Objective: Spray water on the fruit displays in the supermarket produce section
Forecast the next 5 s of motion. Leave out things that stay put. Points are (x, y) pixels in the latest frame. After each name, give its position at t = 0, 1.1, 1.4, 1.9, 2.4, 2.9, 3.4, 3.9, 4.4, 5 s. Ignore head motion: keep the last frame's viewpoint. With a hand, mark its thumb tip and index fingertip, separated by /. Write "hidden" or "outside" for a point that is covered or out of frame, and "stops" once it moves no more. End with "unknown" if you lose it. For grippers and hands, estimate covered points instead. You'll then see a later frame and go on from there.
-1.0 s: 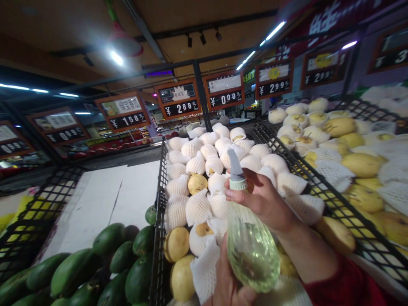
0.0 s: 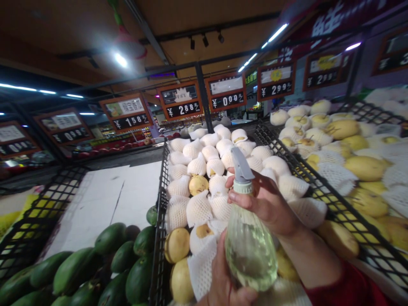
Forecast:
clear green spray bottle: (249, 235) (248, 234) (248, 235) (249, 236) (249, 233) (257, 222) (264, 219) (267, 218) (266, 220) (267, 222)
right hand: (228, 192)/(229, 181) (227, 193)/(227, 179) (227, 194)/(227, 179) (226, 194)/(226, 180) (230, 191)/(230, 179) (244, 182)/(245, 166) (251, 183)/(253, 163) (255, 182)/(256, 162) (253, 182)/(254, 163) (252, 184)/(254, 164)

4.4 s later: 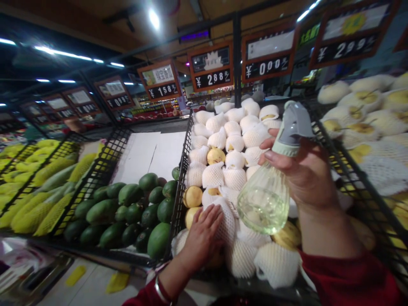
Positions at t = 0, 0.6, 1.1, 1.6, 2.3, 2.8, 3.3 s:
clear green spray bottle: (268, 185) (268, 186) (265, 188) (259, 194) (256, 210) (250, 208) (247, 196)
left hand: (221, 244)/(224, 216) (220, 233)/(223, 215) (191, 186)/(189, 177) (224, 172)/(223, 165) unknown
right hand: (264, 152)/(271, 134) (263, 153)/(270, 135) (260, 156)/(266, 137) (251, 157)/(256, 146) (234, 175)/(234, 161) (224, 184)/(227, 170) (240, 155)/(246, 147)

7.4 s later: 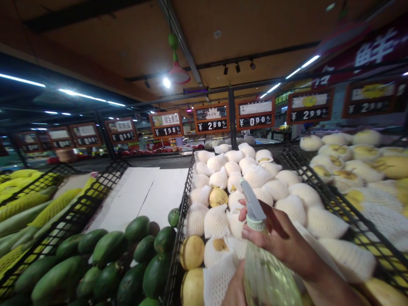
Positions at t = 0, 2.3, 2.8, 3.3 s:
clear green spray bottle: (266, 268) (264, 273) outside outside
right hand: (243, 231)/(242, 213) (243, 225)/(245, 214) (254, 248)/(255, 230) (280, 278)/(282, 254)

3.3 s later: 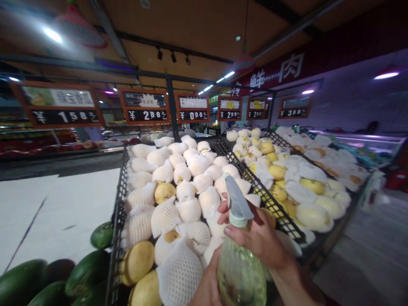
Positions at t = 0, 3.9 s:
clear green spray bottle: (241, 263) (390, 186)
left hand: (240, 265)/(241, 245) outside/(370, 189)
right hand: (224, 230)/(224, 214) (377, 158)/(357, 157)

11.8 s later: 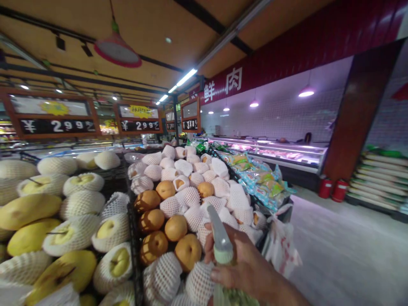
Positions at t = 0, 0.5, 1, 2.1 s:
clear green spray bottle: (228, 281) (266, 246) (278, 237) (266, 237)
right hand: (209, 278)/(207, 244) (242, 220)/(240, 210) (254, 205)/(252, 202) (245, 196)/(242, 192)

